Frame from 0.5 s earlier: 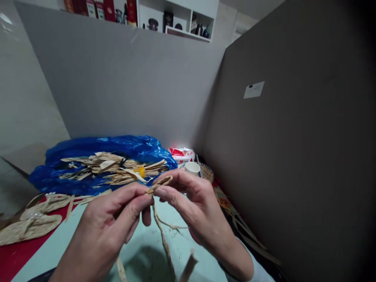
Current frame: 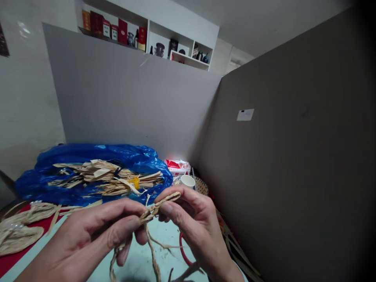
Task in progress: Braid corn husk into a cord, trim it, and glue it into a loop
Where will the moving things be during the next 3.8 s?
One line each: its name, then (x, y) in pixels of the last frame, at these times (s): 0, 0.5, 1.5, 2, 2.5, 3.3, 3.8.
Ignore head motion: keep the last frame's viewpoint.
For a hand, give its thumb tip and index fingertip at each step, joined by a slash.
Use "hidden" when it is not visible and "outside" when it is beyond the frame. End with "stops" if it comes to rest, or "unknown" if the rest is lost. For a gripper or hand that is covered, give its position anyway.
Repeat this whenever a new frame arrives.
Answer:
braided corn husk cord: (152, 211) (149, 212) (131, 209) (111, 213) (133, 225) (121, 220) (122, 218)

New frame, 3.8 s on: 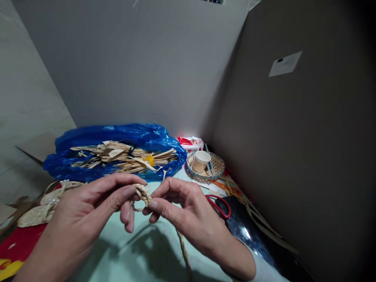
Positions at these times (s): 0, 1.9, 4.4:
braided corn husk cord: (143, 194) (139, 204) (167, 206)
left hand: (135, 186)/(138, 183) (130, 191)/(132, 185) unknown
right hand: (143, 202)/(152, 211) (136, 216)/(141, 216) (172, 195)/(170, 200)

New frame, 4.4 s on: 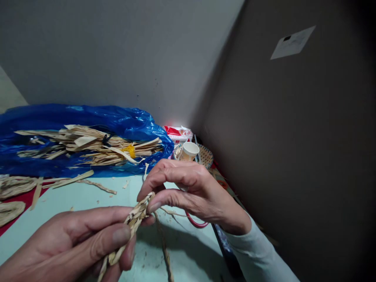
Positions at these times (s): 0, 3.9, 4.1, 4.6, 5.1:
braided corn husk cord: (135, 218) (130, 221) (130, 227) (122, 175) (87, 166)
right hand: (144, 201)/(140, 208) (152, 186)/(141, 190) (150, 191)/(135, 199) (151, 176)/(148, 156) unknown

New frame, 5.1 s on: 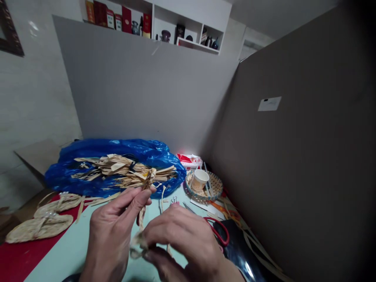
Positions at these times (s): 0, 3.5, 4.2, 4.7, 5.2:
braided corn husk cord: (146, 188) (121, 274) (121, 223) (135, 244) hidden
left hand: (152, 192)/(150, 192) outside/(141, 261) (139, 214)/(137, 229) (135, 246)/(131, 253) outside/(146, 268)
right hand: (143, 254)/(134, 254) (183, 180)/(187, 177) (136, 224)/(134, 218) (120, 209)/(121, 211) (70, 276)/outside

